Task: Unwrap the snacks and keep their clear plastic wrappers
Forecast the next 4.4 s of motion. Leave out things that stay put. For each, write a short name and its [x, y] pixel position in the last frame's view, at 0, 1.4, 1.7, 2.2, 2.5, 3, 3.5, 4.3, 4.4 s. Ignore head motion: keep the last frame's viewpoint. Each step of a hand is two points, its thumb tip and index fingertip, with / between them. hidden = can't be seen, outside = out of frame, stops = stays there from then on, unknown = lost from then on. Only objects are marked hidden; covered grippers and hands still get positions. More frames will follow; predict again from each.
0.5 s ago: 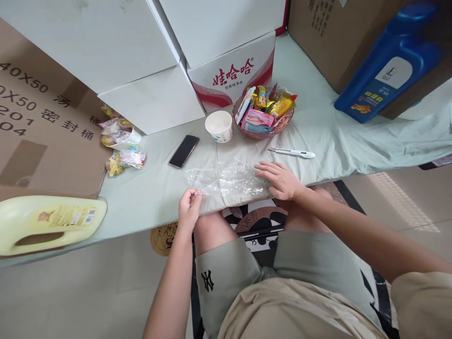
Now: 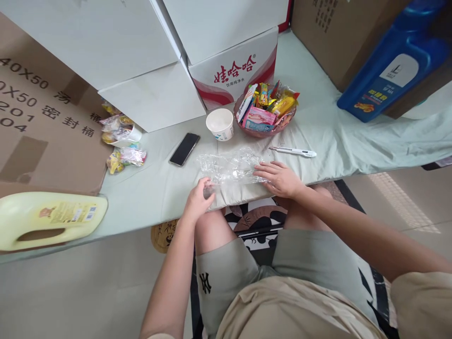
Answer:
clear plastic wrapper: [227, 169] [229, 172] [228, 170] [230, 172] [230, 175] [232, 181] [235, 188] [240, 193] [240, 193]
left hand: [214, 193]/[210, 182] [207, 188]/[206, 184] [195, 186]/[196, 187] [199, 181]/[197, 185] [201, 175]/[195, 178] [203, 177]/[199, 180] [204, 177]/[202, 178] [216, 169]/[213, 176] [217, 169]/[213, 176]
right hand: [262, 182]/[252, 175] [261, 184]/[252, 177] [261, 184]/[253, 176] [267, 176]/[260, 174] [261, 165]/[263, 171] [261, 175]/[263, 162] [275, 195]/[262, 184] [269, 219]/[262, 212] [270, 220]/[263, 206]

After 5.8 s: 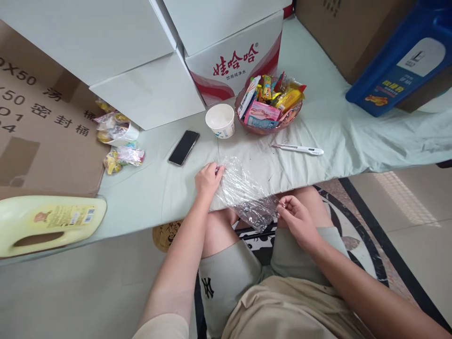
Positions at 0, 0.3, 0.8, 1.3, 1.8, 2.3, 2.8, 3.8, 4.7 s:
clear plastic wrapper: [247, 195] [246, 193] [245, 189] [244, 191] [244, 187] [235, 186] [233, 187] [234, 179] [231, 174]
left hand: [222, 167]/[218, 173] [223, 168]/[219, 171] [222, 167]/[218, 177] [220, 170]/[217, 165] [214, 170]/[216, 169] [204, 170]/[200, 166] [209, 172]/[201, 168] [222, 160]/[223, 160] [220, 165]/[221, 165]
right hand: [275, 205]/[280, 206] [273, 213]/[279, 216] [262, 196]/[261, 188] [235, 158]/[234, 157] [234, 159]/[234, 161] [233, 168]/[231, 159] [232, 174]/[229, 163] [238, 157]/[238, 160] [243, 169]/[237, 165]

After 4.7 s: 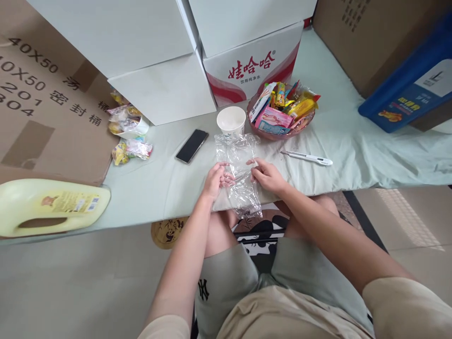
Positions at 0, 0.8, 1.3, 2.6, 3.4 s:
clear plastic wrapper: [238, 176] [240, 187] [246, 182] [241, 168] [241, 167]
left hand: [228, 166]/[228, 166] [228, 169]/[227, 175] [237, 175]/[226, 162] [232, 170]/[230, 163] [229, 166]/[220, 161]
right hand: [250, 172]/[244, 168] [258, 165]/[252, 175] [255, 167]/[258, 149] [254, 168]/[249, 161] [253, 167]/[256, 161]

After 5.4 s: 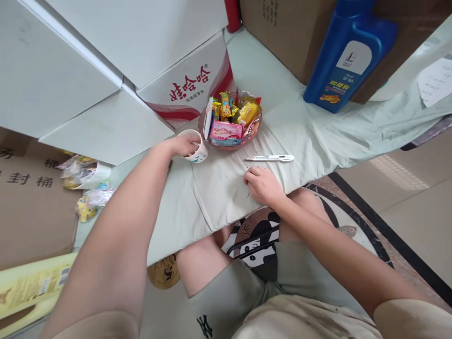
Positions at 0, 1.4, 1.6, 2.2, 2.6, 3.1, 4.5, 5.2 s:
clear plastic wrapper: [100, 197] [79, 206] [99, 200] [213, 183] [206, 181] [198, 180] [206, 180] [216, 183]
red and yellow snack packet: [100, 197] [81, 206] [99, 201] [213, 183] [206, 182] [197, 180] [210, 182] [215, 184]
white utility knife: [270, 158] [270, 158] [270, 158] [270, 158] [270, 158] [265, 158] [243, 164] [250, 163]
right hand: [249, 181]/[244, 184] [250, 185]/[248, 184] [249, 185]/[247, 184] [248, 184]/[245, 183] [247, 184]/[245, 184] [262, 165]/[260, 158] [243, 171]/[235, 164] [245, 175]/[232, 169]

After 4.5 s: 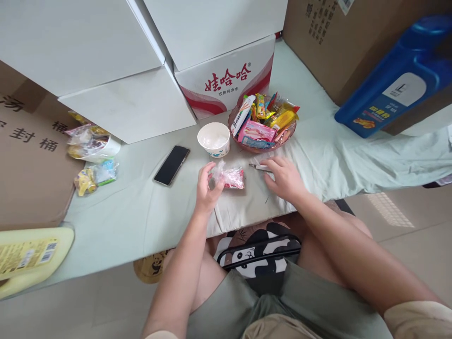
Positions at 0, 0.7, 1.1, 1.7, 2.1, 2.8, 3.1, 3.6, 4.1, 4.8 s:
clear plastic wrapper: [227, 176] [235, 181] [227, 186] [238, 195] [233, 198] [233, 204] [233, 193] stops
red and yellow snack packet: [232, 179] [236, 181] [236, 185] [238, 188] [238, 188] [248, 185] [260, 178] [277, 92] [264, 108] [265, 111]
left hand: [227, 180]/[218, 166] [210, 186]/[210, 174] [209, 191]/[207, 193] [220, 203]/[216, 197] [223, 190]/[223, 194] [222, 183]/[218, 185] [213, 178]/[211, 183] [213, 177]/[212, 181] [213, 176]/[213, 181] [214, 177]/[215, 182]
right hand: [266, 174]/[258, 165] [269, 178]/[255, 170] [253, 189]/[249, 192] [256, 201]/[256, 202] [246, 204]/[241, 201] [252, 196]/[245, 177] [268, 184]/[261, 171] [286, 92]/[288, 87] [263, 101]/[267, 99] [255, 189]/[241, 182]

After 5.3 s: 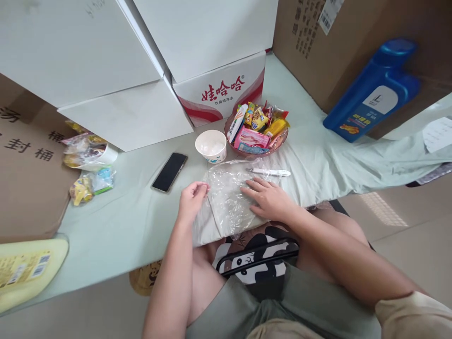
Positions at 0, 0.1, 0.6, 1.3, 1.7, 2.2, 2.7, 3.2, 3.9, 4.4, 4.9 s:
clear plastic wrapper: [232, 196] [229, 196] [228, 198] [224, 195] [230, 184] [225, 188] [226, 194] [225, 190] [226, 189] [224, 190] [226, 201]
left hand: [209, 186]/[205, 184] [197, 178]/[197, 181] [222, 224]/[220, 207] [198, 204]/[201, 204] [201, 197]/[203, 199] [191, 187]/[190, 194] [194, 190]/[194, 195] [190, 186]/[192, 191] [190, 186]/[193, 191] [191, 187]/[190, 190] [193, 182]/[194, 184]
right hand: [253, 206]/[241, 190] [254, 206]/[243, 190] [249, 202]/[247, 187] [241, 228]/[232, 210] [261, 173]/[264, 177] [255, 176]/[256, 176] [253, 185]/[257, 171] [259, 176]/[258, 171] [261, 185]/[249, 171] [255, 187]/[249, 172] [260, 208]/[242, 188]

